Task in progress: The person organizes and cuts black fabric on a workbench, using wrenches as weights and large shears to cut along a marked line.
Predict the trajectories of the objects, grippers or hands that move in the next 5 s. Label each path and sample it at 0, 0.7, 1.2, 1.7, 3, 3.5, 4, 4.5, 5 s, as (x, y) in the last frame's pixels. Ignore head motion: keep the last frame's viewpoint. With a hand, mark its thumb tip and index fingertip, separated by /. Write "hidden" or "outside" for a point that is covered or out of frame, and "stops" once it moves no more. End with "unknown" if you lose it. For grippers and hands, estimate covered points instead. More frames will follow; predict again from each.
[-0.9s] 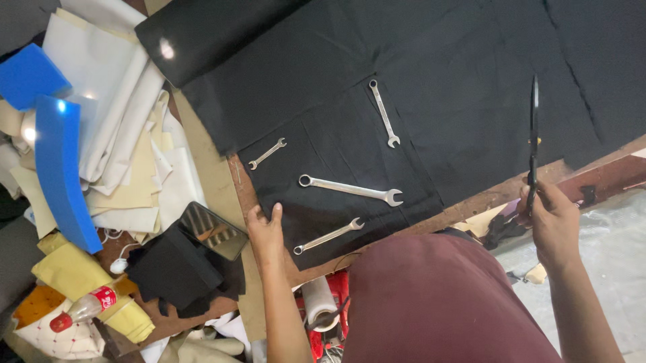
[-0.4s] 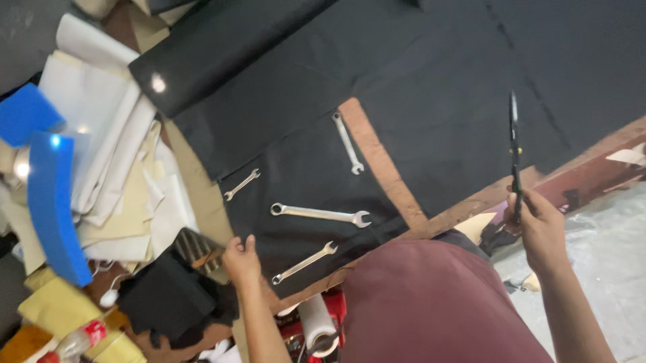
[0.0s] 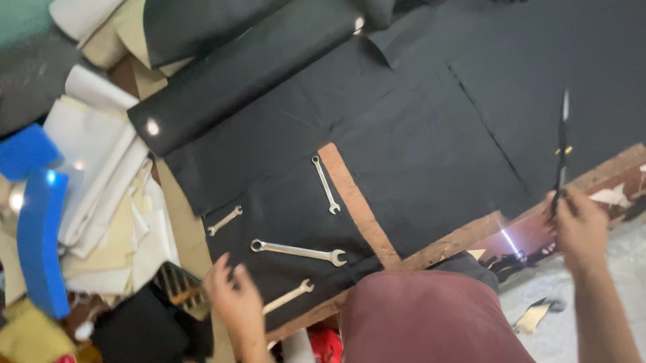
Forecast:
large black-handled shears: (562, 153) (577, 100) (589, 57) stops
medium silver combination wrench: (325, 185) (325, 185) (325, 185) (325, 185) (325, 185) (325, 185) (327, 166) (397, 144) (427, 139)
left hand: (238, 268)/(221, 257) (396, 202)/(374, 202) (395, 205)/(376, 199) (395, 208)/(377, 204) (408, 215)/(391, 193) (381, 215)/(370, 207) (331, 182)/(317, 174) (398, 157)/(392, 157) (462, 148)/(455, 126)
right hand: (558, 197)/(549, 196) (553, 93)/(554, 87) (461, 75)/(455, 58) (446, 85)/(446, 78) (471, 115)/(460, 86) (569, 81)/(572, 67) (571, 85)/(566, 75) (600, 92)/(615, 70) (582, 112)/(606, 91)

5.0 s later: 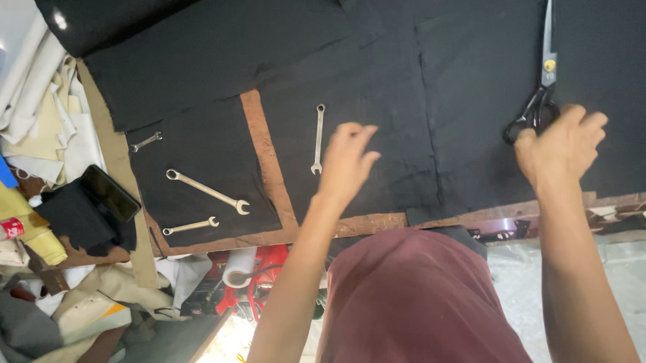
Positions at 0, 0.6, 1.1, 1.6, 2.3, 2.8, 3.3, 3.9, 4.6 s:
large black-handled shears: (547, 73) (521, 82) (453, 293) (444, 273) (436, 255) (430, 236) (421, 215) (411, 184) (400, 161)
left hand: (373, 153)/(368, 128) (384, 184)/(383, 138) (386, 192)/(382, 138) (387, 195)/(382, 139) (386, 193)/(383, 137) (385, 193)/(381, 139) (384, 190)/(381, 134) (383, 188)/(377, 131) (382, 187)/(375, 130)
right hand: (532, 134)/(569, 116) (505, 135)/(519, 124) (467, 323)/(457, 328) (461, 314)/(442, 297) (444, 305)/(436, 287) (443, 286)/(434, 269) (434, 265)/(426, 251) (426, 238)/(417, 226) (418, 216)/(412, 206)

